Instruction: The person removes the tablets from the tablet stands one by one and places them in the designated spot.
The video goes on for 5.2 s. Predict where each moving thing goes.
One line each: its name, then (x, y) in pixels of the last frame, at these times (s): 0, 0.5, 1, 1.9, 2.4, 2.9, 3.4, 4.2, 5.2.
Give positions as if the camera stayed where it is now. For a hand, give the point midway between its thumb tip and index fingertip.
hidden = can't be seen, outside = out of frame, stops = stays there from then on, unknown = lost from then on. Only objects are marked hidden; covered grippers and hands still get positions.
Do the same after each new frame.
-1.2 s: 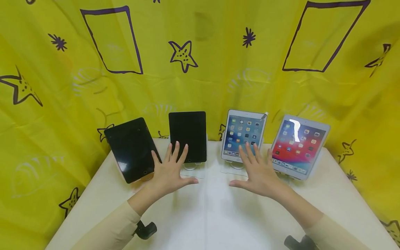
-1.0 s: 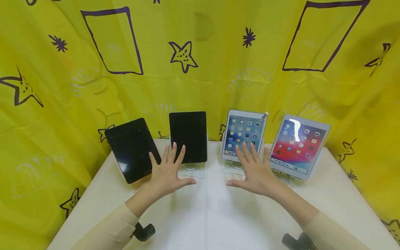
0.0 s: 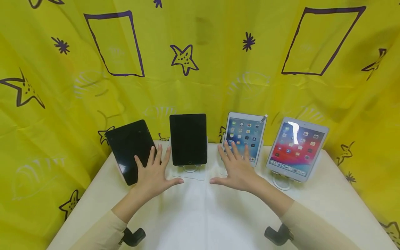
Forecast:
right hand: (217, 163) (209, 161) (197, 160) (180, 155) (171, 156) (165, 156) (161, 154) (157, 155) (157, 153)

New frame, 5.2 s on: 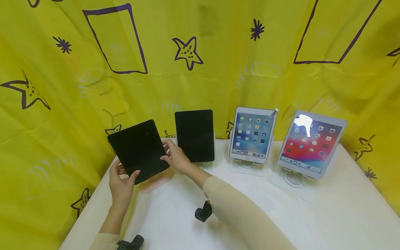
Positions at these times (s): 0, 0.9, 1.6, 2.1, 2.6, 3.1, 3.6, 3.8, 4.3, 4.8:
black tablet: (139, 152) (146, 154) (161, 168) (173, 181) (181, 195) (181, 206) (170, 206) (167, 205) (162, 202) (160, 201)
left hand: (132, 166) (136, 166) (148, 174) (159, 182) (170, 195) (170, 205) (160, 205) (157, 205) (151, 203) (148, 205)
right hand: (163, 151) (172, 154) (184, 164) (194, 178) (204, 194) (204, 205) (193, 205) (189, 205) (182, 203) (180, 203)

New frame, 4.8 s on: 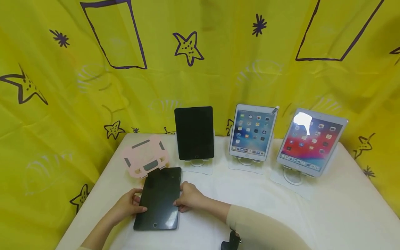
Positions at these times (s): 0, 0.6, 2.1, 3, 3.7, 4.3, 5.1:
left hand: (147, 201) (150, 193) (178, 155) (182, 139) (185, 137) stops
right hand: (180, 199) (186, 187) (201, 155) (212, 138) stops

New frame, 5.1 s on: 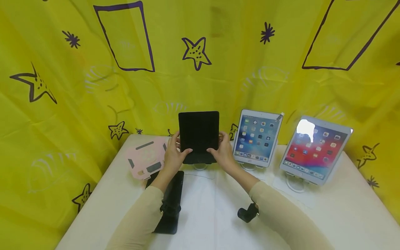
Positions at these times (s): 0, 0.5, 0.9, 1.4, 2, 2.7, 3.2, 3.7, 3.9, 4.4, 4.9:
black tablet: (199, 138) (201, 139) (201, 146) (203, 159) (203, 178) (205, 199) (202, 205) (202, 205) (204, 204) (211, 208) (211, 208)
left hand: (189, 139) (189, 141) (189, 147) (189, 159) (190, 175) (191, 192) (190, 198) (189, 199) (189, 199) (191, 189) (198, 181)
right hand: (216, 141) (217, 142) (218, 149) (219, 160) (223, 178) (225, 198) (223, 203) (222, 203) (223, 203) (223, 200) (227, 187)

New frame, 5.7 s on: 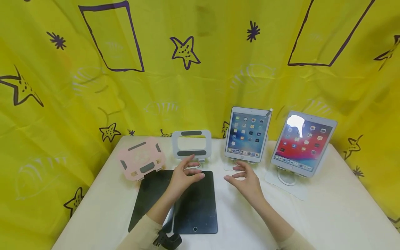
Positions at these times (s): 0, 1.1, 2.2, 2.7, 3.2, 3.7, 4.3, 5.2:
white tablet with blue screen: (248, 135) (248, 135) (248, 135) (248, 136) (249, 136) (249, 136) (245, 143) (242, 167)
left hand: (202, 165) (225, 150) (237, 130) (236, 135) (235, 136) (234, 135) (233, 142) (230, 165)
right hand: (234, 169) (263, 149) (264, 134) (264, 138) (264, 139) (264, 138) (263, 144) (261, 166)

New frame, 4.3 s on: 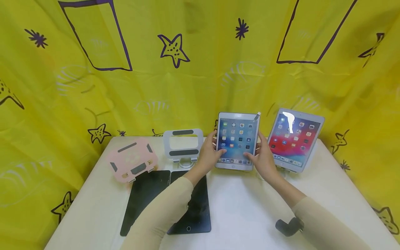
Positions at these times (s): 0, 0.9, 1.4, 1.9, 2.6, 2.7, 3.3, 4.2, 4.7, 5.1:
white tablet with blue screen: (237, 141) (234, 165) (233, 177) (232, 188) (232, 196) (232, 196) (233, 200) stops
left hand: (225, 140) (223, 164) (222, 176) (220, 185) (218, 195) (218, 194) (219, 181) (235, 167) (247, 159) (256, 155)
right hand: (254, 142) (252, 164) (251, 176) (248, 186) (248, 194) (248, 194) (250, 198) (274, 168) (292, 165) (309, 159)

